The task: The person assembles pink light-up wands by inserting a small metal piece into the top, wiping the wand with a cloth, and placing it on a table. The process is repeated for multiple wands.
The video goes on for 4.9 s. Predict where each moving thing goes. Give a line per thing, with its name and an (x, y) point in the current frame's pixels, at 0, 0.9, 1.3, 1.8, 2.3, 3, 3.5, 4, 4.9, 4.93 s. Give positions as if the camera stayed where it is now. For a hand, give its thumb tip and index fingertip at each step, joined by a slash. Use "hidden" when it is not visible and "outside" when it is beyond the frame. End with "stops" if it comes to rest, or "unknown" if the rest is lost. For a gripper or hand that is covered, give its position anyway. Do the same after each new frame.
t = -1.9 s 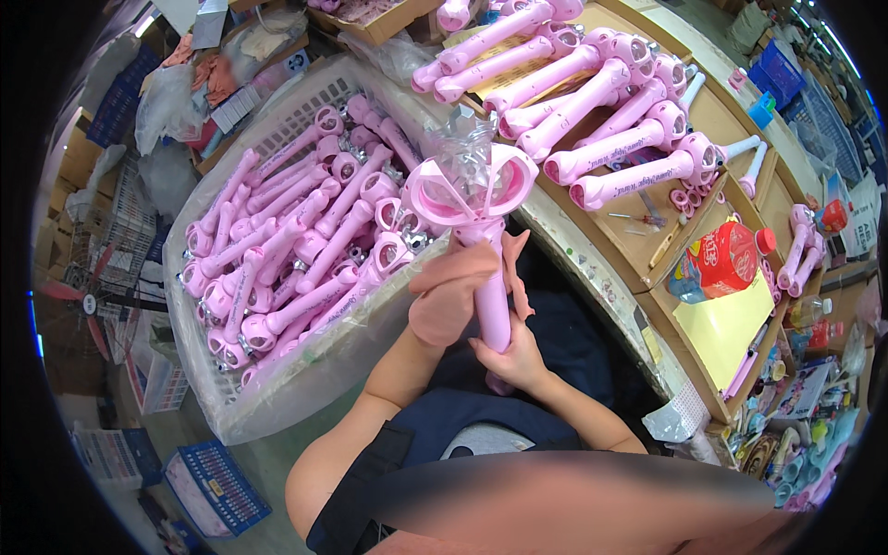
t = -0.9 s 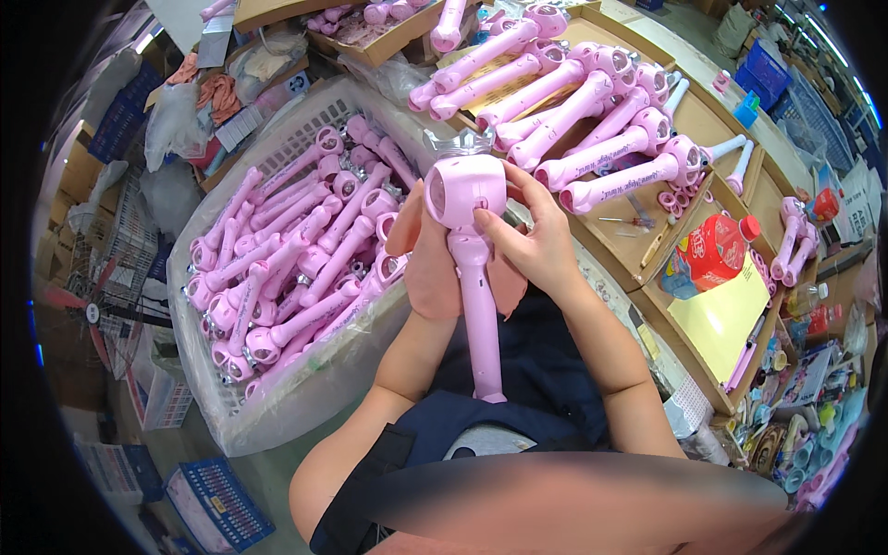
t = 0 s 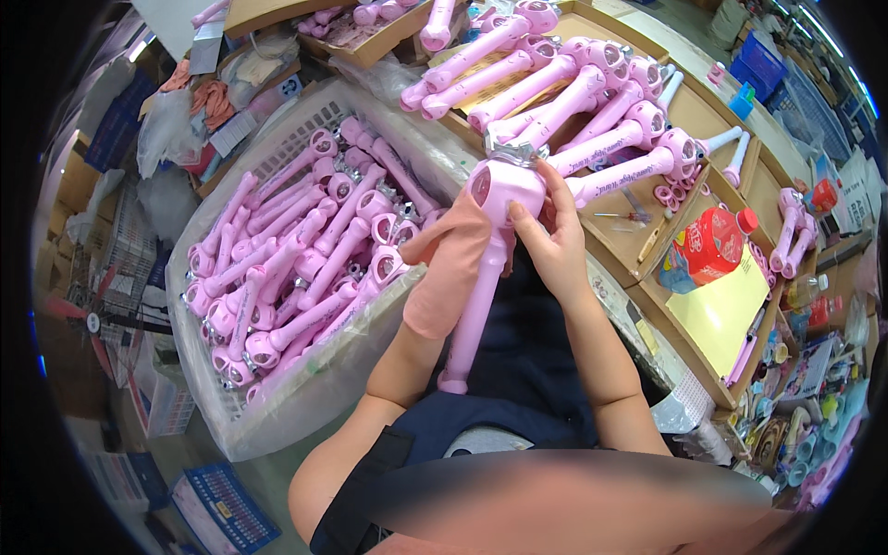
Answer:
pink wand with silver crown: (490, 257) (400, 236) (399, 227) (402, 242) (458, 255) (469, 245) (535, 63) (509, 64) (425, 138) (425, 138)
salmon wiping cloth: (444, 266) (362, 238) (363, 244) (357, 250) (411, 281) (417, 272) (397, 287) (407, 292) (459, 283) (449, 280)
left hand: (490, 199)/(511, 194) (353, 177)/(398, 188) (322, 181)/(363, 165) (305, 193)/(380, 168) (379, 216)/(469, 217) (424, 224)/(449, 218) (436, 235)/(422, 231) (466, 268)/(457, 261) (487, 286)/(479, 247) (471, 283)/(462, 244)
right hand: (514, 212)/(532, 168) (493, 316)/(488, 273) (506, 322)/(485, 298) (509, 346)/(480, 340) (487, 360)/(484, 340) (490, 351)/(503, 329) (493, 79)/(506, 89) (467, 85)/(516, 61) (474, 213)/(490, 187) (460, 205)/(478, 183)

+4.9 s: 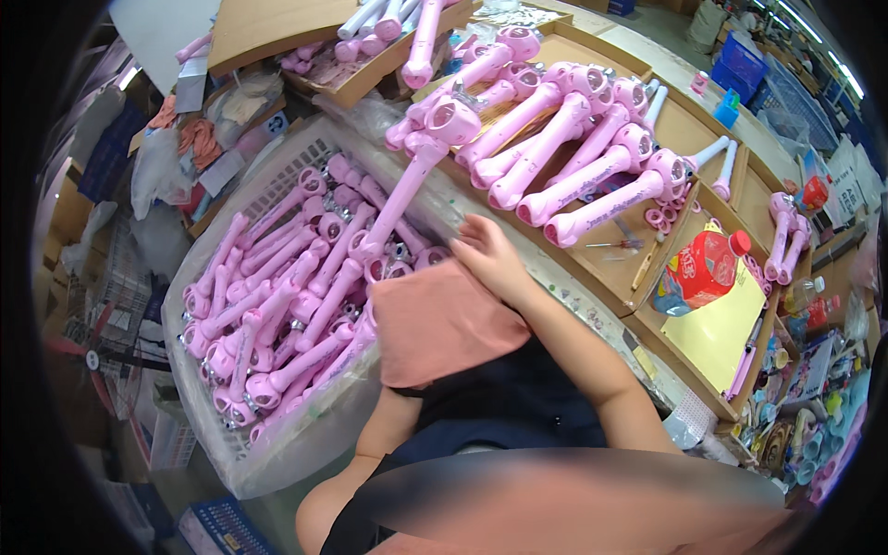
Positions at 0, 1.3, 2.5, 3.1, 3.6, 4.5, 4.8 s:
pink wand with silver crown: (411, 180) (501, 92) (489, 101) stops
pink wand with silver crown: (244, 361) (244, 361) (244, 361) (244, 361) (244, 361) (255, 361) (265, 308)
salmon wiping cloth: (444, 322) (335, 324) (524, 317) (542, 304) (316, 300) (214, 398) (227, 416)
plastic bottle with red label and cap: (699, 272) (699, 272) (682, 250) (669, 258) (704, 271) stops
left hand: (467, 323)/(455, 286) (379, 305)/(368, 303) (585, 342)/(576, 335) (627, 320)/(635, 310) (283, 266)/(329, 260) (200, 360)/(206, 356) (202, 352)/(208, 351)
right hand: (451, 246)/(468, 221) (483, 93)/(516, 76) (652, 275)/(665, 250) (653, 280)/(668, 253) (695, 255)/(735, 266) (306, 352)/(302, 338) (368, 339)/(370, 318)

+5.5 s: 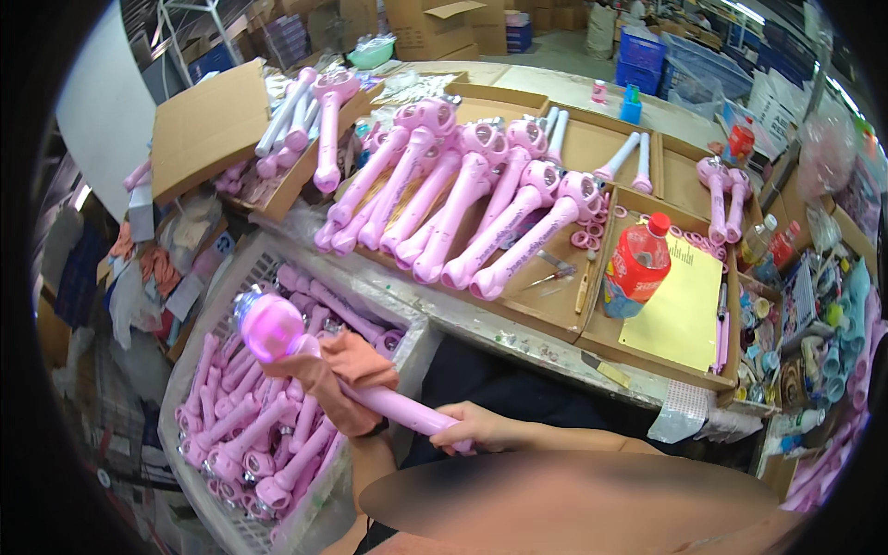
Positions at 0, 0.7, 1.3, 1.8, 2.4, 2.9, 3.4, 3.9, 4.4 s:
pink wand with silver crown: (347, 382) (345, 369) (458, 346) (447, 357) (472, 316) (475, 329) (461, 354) (446, 393) (440, 393)
salmon wiping cloth: (341, 375) (380, 395) (457, 421) (452, 388) (463, 437) (473, 447) (418, 390) (376, 397) (397, 412)
left hand: (327, 356)/(337, 362) (377, 373)/(376, 375) (454, 387)/(450, 390) (483, 383)/(476, 373) (476, 401)/(473, 409) (470, 394)/(489, 411) (382, 362)/(422, 345) (434, 355)/(391, 340) (419, 349)/(408, 351)
right hand: (431, 435)/(424, 427) (449, 432)/(444, 402) (455, 308)/(455, 284) (458, 293)/(435, 294) (507, 251)/(447, 273) (516, 266)/(454, 288) (458, 378)/(464, 333) (464, 408)/(464, 365) (468, 414)/(468, 366)

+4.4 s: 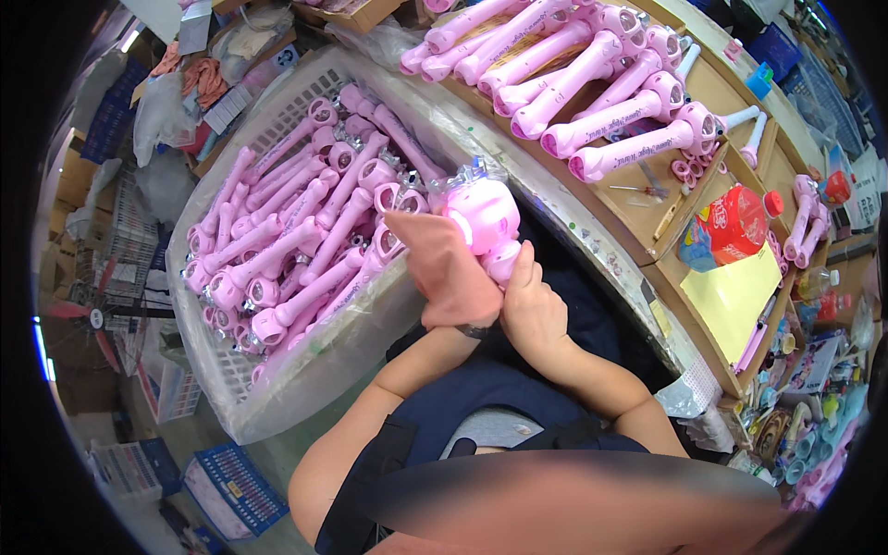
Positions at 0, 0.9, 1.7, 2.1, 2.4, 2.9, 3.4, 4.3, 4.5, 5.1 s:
pink wand with silver crown: (505, 264) (503, 272) (507, 276) (510, 291) (507, 278) (505, 291) (493, 272) (400, 213) (395, 217) (405, 218)
salmon wiping cloth: (447, 271) (412, 250) (434, 241) (430, 238) (427, 246) (429, 250) (411, 251) (354, 223) (350, 228) (376, 237)
left hand: (502, 206)/(483, 204) (416, 194)/(454, 181) (428, 185)/(469, 178) (425, 178)/(474, 173) (408, 193)/(445, 180) (431, 187)/(484, 179) (419, 197)/(432, 185) (313, 169)/(382, 175) (307, 172)/(356, 162) (326, 184)/(416, 181)
right hand: (508, 295)/(532, 243) (492, 296)/(517, 279) (493, 297)/(515, 291) (510, 303)/(503, 314) (504, 296)/(520, 293) (506, 340)/(500, 327) (518, 287)/(499, 301) (495, 327)/(502, 268) (498, 322)/(503, 274) (488, 333)/(492, 297)

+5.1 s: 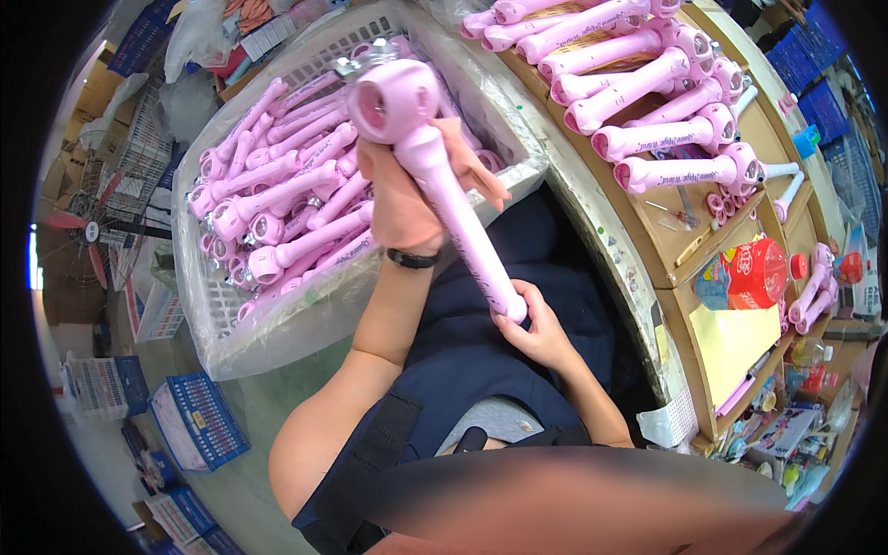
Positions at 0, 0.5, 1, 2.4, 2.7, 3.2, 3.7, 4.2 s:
pink wand with silver crown: (437, 183) (473, 184) (486, 186) (632, 278) (631, 281) (631, 280) (626, 277) (625, 274)
salmon wiping cloth: (405, 197) (442, 210) (461, 222) (576, 293) (576, 292) (575, 291) stops
small blade with taped handle: (655, 347) (655, 347) (655, 347) (646, 285) (643, 302) (628, 300) (639, 295) (642, 281)
left hand: (364, 129)/(460, 147) (423, 137)/(514, 169) (487, 192)/(515, 191) (634, 318)/(640, 275) (631, 320)/(637, 277) (629, 321)/(634, 280) (629, 318)/(631, 276) (629, 315)/(629, 273)
right hand: (493, 319)/(504, 283) (487, 318)/(510, 280) (492, 306)/(520, 275) (646, 300)/(658, 293) (644, 305)/(654, 299) (643, 305)/(655, 301) (635, 304)/(647, 299) (638, 300)/(650, 294)

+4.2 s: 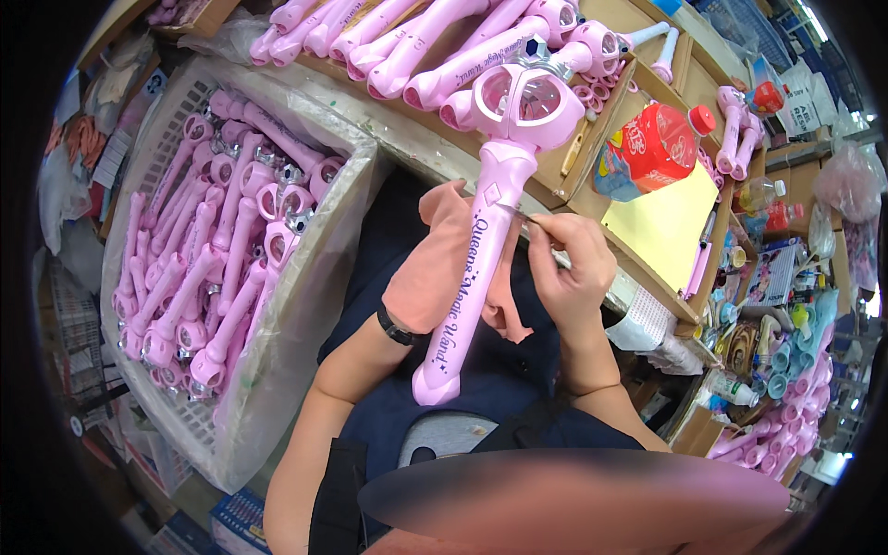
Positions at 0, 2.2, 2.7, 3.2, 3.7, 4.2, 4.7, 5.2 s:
pink wand with silver crown: (493, 222) (489, 189) (442, 239) (422, 262) (418, 240) (444, 212) (423, 224) (442, 222)
salmon wiping cloth: (438, 264) (360, 236) (367, 281) (338, 269) (336, 253) (370, 240) (352, 243) (380, 256)
small blade with taped handle: (522, 216) (574, 264) stops
left hand: (514, 264)/(501, 216) (328, 221)/(383, 161) (428, 232)/(360, 186) (418, 232)/(388, 185) (383, 213)/(357, 177) (422, 211)/(409, 200) (432, 212)/(432, 150) (439, 237)/(443, 204)
right hand: (524, 239)/(531, 228) (476, 224)/(466, 188) (444, 271)/(449, 211) (431, 297)/(438, 239) (435, 260)/(423, 260) (451, 230)/(435, 226) (435, 248)/(425, 250) (448, 238)/(431, 233)

